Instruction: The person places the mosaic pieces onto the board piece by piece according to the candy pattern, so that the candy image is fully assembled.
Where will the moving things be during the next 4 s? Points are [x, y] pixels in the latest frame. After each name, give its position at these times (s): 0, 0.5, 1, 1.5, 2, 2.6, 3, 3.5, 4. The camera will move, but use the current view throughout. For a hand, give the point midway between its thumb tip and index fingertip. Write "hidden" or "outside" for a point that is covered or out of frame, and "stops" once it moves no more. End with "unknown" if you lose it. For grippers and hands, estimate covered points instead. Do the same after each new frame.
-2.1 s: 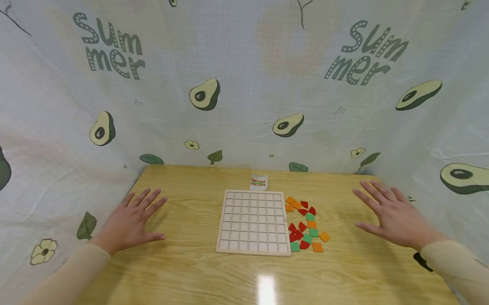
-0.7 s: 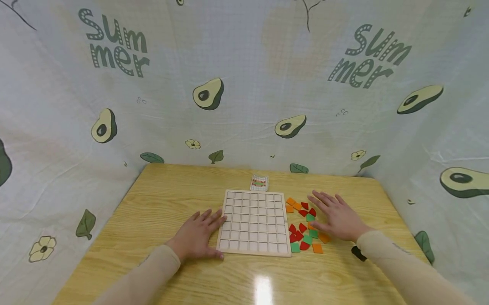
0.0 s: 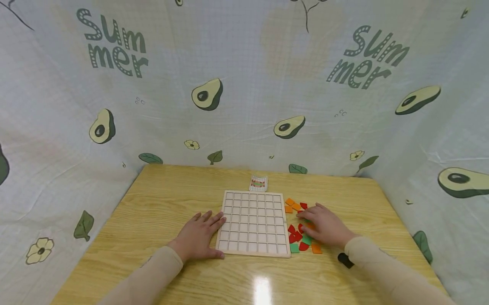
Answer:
right hand: [302, 226] [293, 232] [292, 231] [294, 230] stops

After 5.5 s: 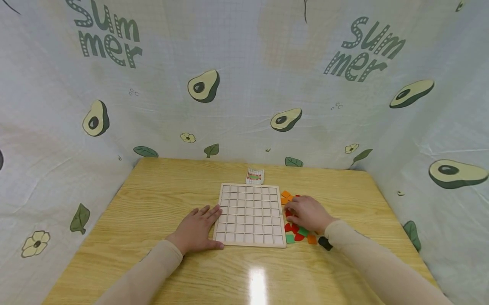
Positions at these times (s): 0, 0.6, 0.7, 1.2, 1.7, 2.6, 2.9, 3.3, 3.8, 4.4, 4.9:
red quarter-circle mosaic piece: [289, 213] [288, 214] [288, 214] [289, 214] [290, 213] [279, 200] [253, 190] [231, 197] [226, 199] stops
right hand: [288, 217] [291, 218] [291, 218] [291, 218] [288, 217] [278, 204] [251, 195] [228, 202] [225, 201] [226, 202] [283, 207]

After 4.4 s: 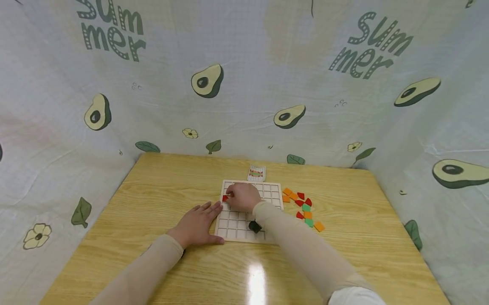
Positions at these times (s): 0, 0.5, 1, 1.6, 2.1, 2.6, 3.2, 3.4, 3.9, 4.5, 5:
red quarter-circle mosaic piece: [300, 202] [300, 202] [300, 202] [300, 202] [299, 202] [299, 204] [297, 205] [297, 205] [276, 193] [235, 197] [234, 198]
right hand: [228, 199] [285, 204] [303, 209] [302, 206] [301, 207] [302, 207] [300, 208] [299, 208] [277, 196] [236, 200] [234, 201]

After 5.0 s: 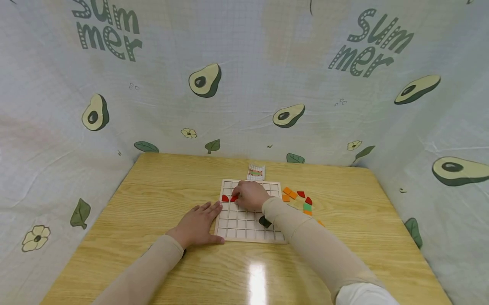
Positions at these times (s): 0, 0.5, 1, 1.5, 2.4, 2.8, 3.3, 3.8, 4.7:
orange square mosaic piece: [293, 195] [293, 195] [293, 195] [292, 195] [293, 194] [267, 191] [244, 197] stops
right hand: [234, 201] [275, 200] [304, 201] [295, 198] [296, 197] [269, 193] [244, 200] [243, 201] [291, 189]

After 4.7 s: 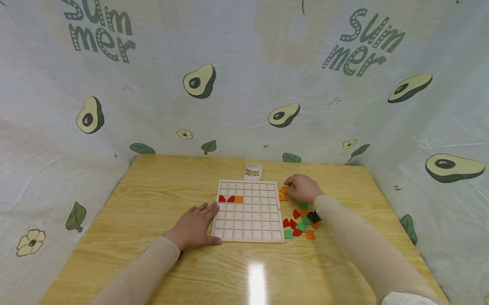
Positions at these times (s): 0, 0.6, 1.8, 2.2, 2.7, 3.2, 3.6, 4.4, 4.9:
orange square mosaic piece: [284, 189] [285, 190] [288, 191] [290, 192] [286, 191] [256, 195] [248, 199] stops
right hand: [287, 189] [286, 192] [291, 193] [293, 194] [289, 193] [257, 196] [249, 200] [272, 196] [293, 196]

